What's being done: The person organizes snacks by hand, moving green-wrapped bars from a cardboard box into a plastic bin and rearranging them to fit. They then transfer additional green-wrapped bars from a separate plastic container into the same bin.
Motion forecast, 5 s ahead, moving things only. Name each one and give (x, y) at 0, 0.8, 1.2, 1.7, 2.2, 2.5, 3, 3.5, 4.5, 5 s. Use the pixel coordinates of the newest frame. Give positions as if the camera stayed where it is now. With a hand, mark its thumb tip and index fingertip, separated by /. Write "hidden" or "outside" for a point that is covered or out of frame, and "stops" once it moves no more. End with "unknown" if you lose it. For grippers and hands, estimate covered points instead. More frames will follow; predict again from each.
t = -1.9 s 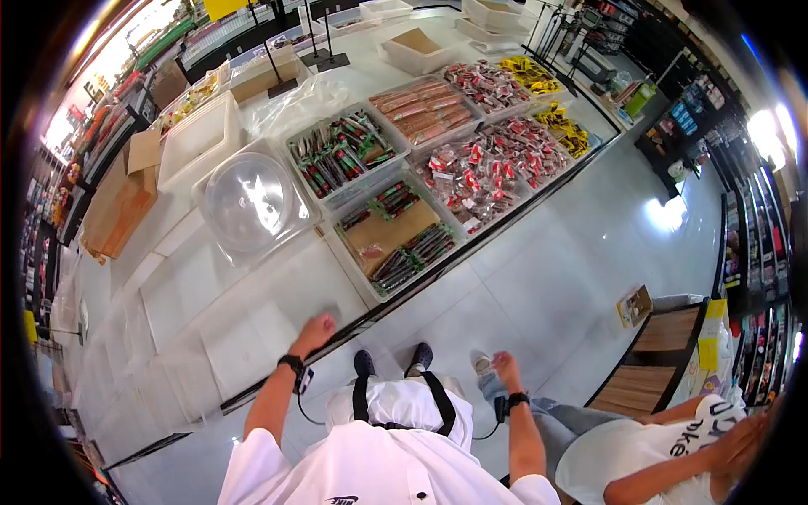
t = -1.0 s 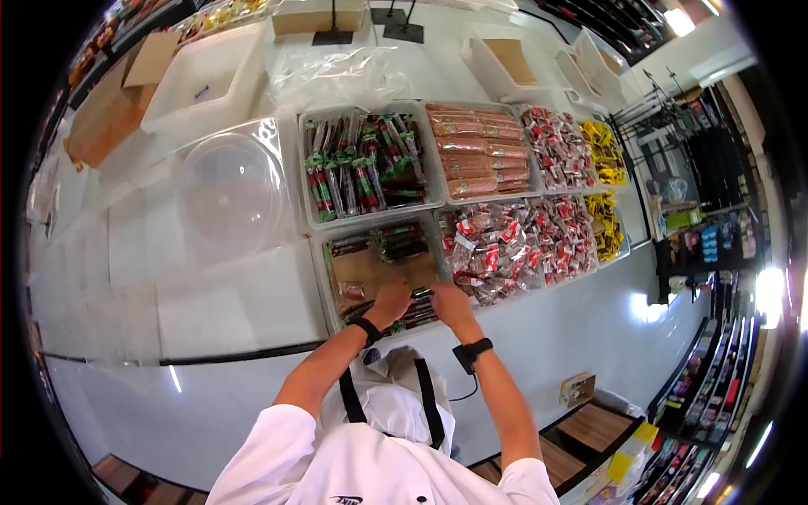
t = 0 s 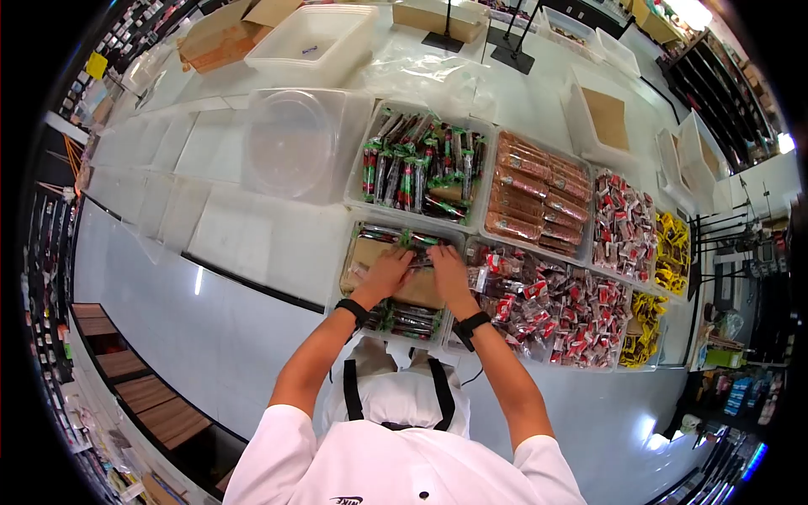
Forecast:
bunch of green-wrapped bars: hidden hidden (416, 314) (416, 314) (413, 320) (412, 317) (418, 270) (423, 264) (424, 256) (421, 264)
left hand: (410, 270)/(412, 255) (412, 252)/(414, 233) (410, 267)/(417, 254) (405, 319)/(410, 303) (399, 326)/(407, 304) (399, 324)/(401, 308) (407, 283)/(411, 265) (405, 271)/(406, 260) (412, 260)/(403, 241) (391, 287)/(389, 277)
right hand: (434, 262)/(430, 251) (445, 251)/(444, 239) (439, 253)/(435, 244) (422, 278)/(419, 269) (413, 329)/(415, 308) (418, 326)/(418, 302) (425, 280)/(425, 266) (440, 257)/(442, 236) (438, 245)/(436, 234) (418, 319)/(417, 316)

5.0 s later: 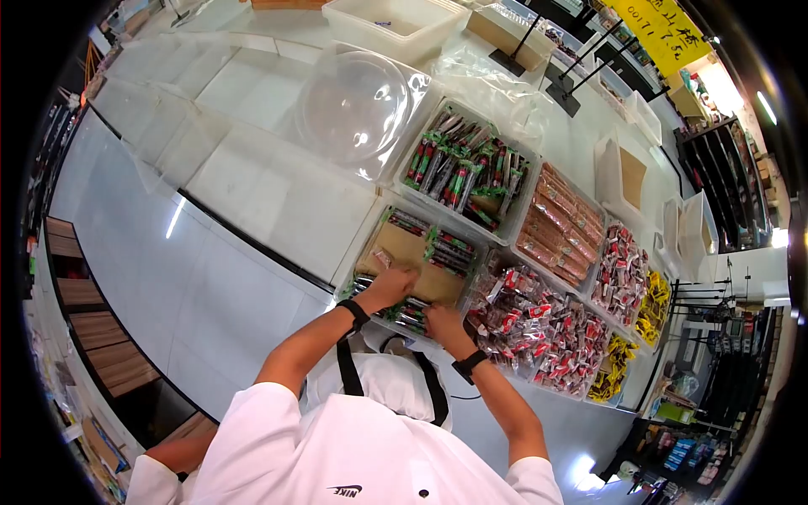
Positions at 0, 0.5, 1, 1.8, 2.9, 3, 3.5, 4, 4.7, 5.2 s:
bunch of green-wrapped bars: (414, 307) (412, 315) (426, 292) (444, 270) (444, 273) (444, 273) (444, 273) (444, 273) hidden hidden
bunch of green-wrapped bars: hidden hidden hidden hidden (410, 309) (410, 309) (414, 311) (422, 314) (451, 249) (446, 257)
left hand: (412, 278)/(411, 268) (403, 321)/(407, 305) (416, 298)/(418, 284) (430, 274)/(426, 257) (398, 271)/(408, 257) (400, 289)/(410, 278) (406, 315)/(412, 302) (406, 319)/(411, 299) (410, 305)/(416, 298) (412, 307)/(420, 299)
right hand: (427, 316)/(427, 312) (421, 324)/(424, 314) (440, 299)/(440, 285) (455, 278)/(460, 267) (420, 317)/(424, 303) (421, 318)/(424, 306) (424, 320)/(426, 314) (438, 317)/(437, 311) (467, 257)/(469, 244) (457, 264)/(456, 255)

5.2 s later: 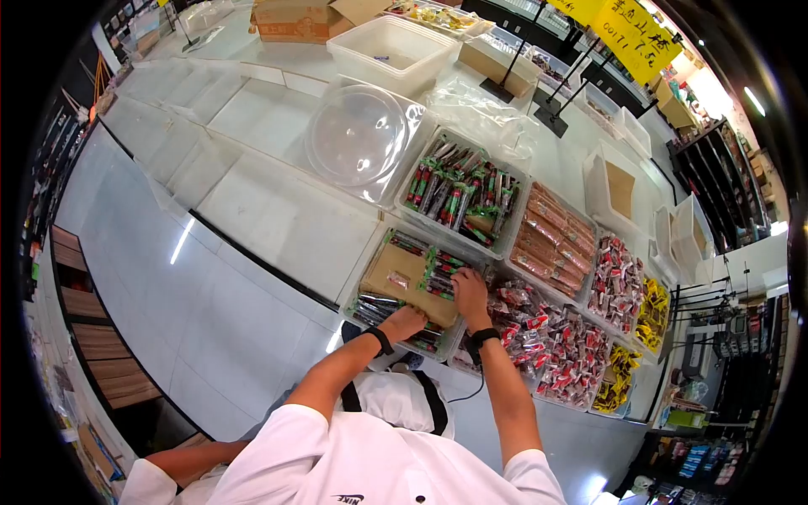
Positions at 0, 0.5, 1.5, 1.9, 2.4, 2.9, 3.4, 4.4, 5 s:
green-wrapped bar: (431, 330) (456, 271) (453, 268) hidden hidden hidden hidden hidden hidden
bunch of green-wrapped bars: hidden (424, 332) (424, 332) (421, 337) (421, 338) (419, 336) (422, 335) (455, 275) (449, 269)
left hand: (414, 323)/(422, 315) (436, 290)/(439, 272) (416, 330)/(423, 319) (408, 339)/(407, 330) (409, 336)/(418, 325) (405, 337)/(415, 326) (406, 337)/(416, 327) (442, 280)/(448, 261) (432, 275)/(431, 258)
right hand: (455, 279)/(454, 271) (480, 274)/(480, 270) (435, 327)/(435, 320) (426, 344)/(426, 338) (428, 341)/(431, 334) (427, 345)/(431, 335) (425, 344)/(423, 328) (463, 284)/(467, 266) (466, 278)/(466, 266)

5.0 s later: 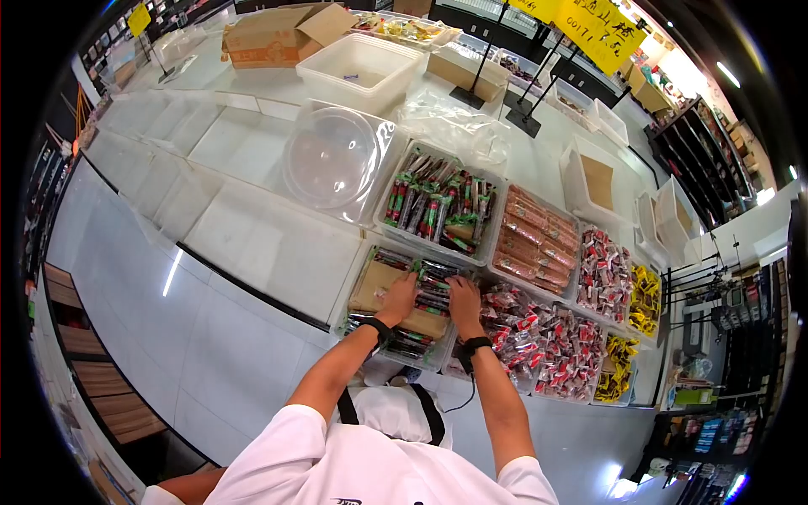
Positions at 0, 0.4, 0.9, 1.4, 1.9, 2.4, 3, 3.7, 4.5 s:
left hand: (418, 288)/(415, 271) (424, 289)/(414, 268) (427, 293)/(418, 259) (423, 290)/(417, 262) (427, 285)/(415, 253) (425, 290)/(423, 259) (402, 345)/(411, 330) (400, 340)/(412, 325) (398, 344)/(399, 340)
right hand: (452, 287)/(450, 275) (455, 278)/(451, 266) (459, 278)/(458, 263) (459, 284)/(456, 269) (454, 283)/(459, 270) (463, 277)/(460, 270) (419, 349)/(422, 336) (419, 343)/(418, 330) (418, 352)/(419, 347)

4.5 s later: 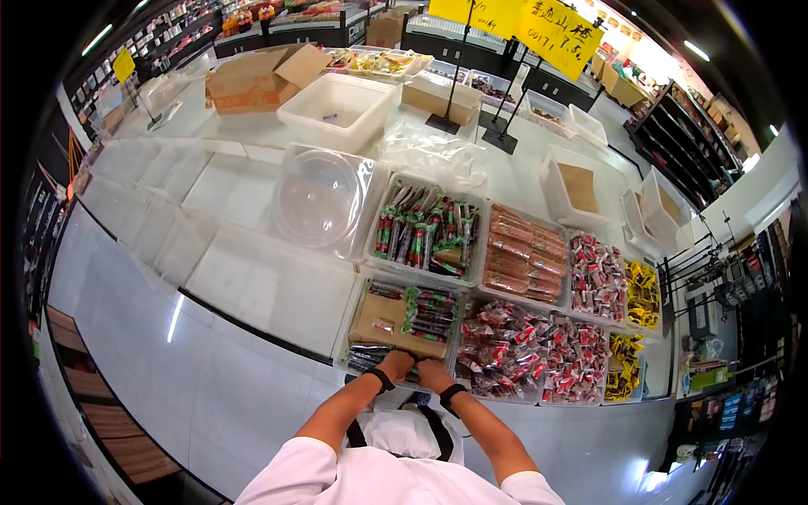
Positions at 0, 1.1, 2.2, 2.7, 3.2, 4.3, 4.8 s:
bunch of green-wrapped bars: (413, 372) (426, 332) (423, 329) (421, 333) stops
left hand: (401, 371)/(402, 367) (411, 339)/(416, 311) (409, 335)/(405, 318) (408, 344)/(401, 329) (413, 345)/(403, 322) (415, 341)/(406, 318) (400, 362)/(404, 353)
right hand: (422, 377)/(422, 371) (442, 339)/(440, 328) (437, 325)/(439, 318) (435, 327)/(438, 318) (433, 330)/(436, 320) (440, 333)/(444, 322) (416, 374)/(419, 366)

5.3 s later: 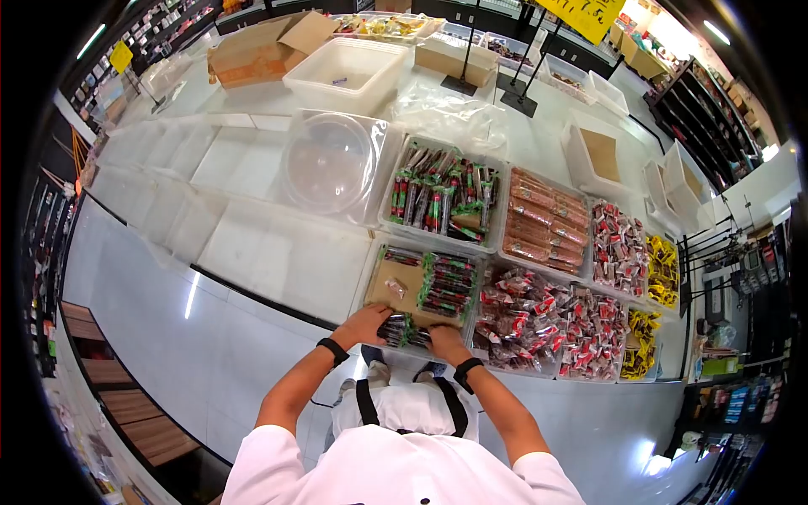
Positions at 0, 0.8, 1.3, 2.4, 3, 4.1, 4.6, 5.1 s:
small clear-wrapped red candy: (395, 287) (395, 287) (395, 287) (454, 328) (453, 324) hidden hidden hidden
bunch of green-wrapped bars: (391, 327) (390, 320) (392, 324) (396, 309) (401, 295) (404, 280) stops
left hand: (385, 336)/(393, 308) (387, 332)/(392, 309) (385, 332)/(394, 313) (395, 323)/(395, 297) (400, 309)/(399, 283) (402, 293)/(409, 272) (390, 291)/(394, 268) (391, 290)/(399, 270)
right hand: (427, 342)/(432, 332) (397, 333)/(408, 319) (391, 286)/(398, 284) (456, 327)/(458, 322) (454, 328)/(457, 322) (466, 301)/(466, 292) (421, 300)/(417, 290) (429, 325)/(427, 316)

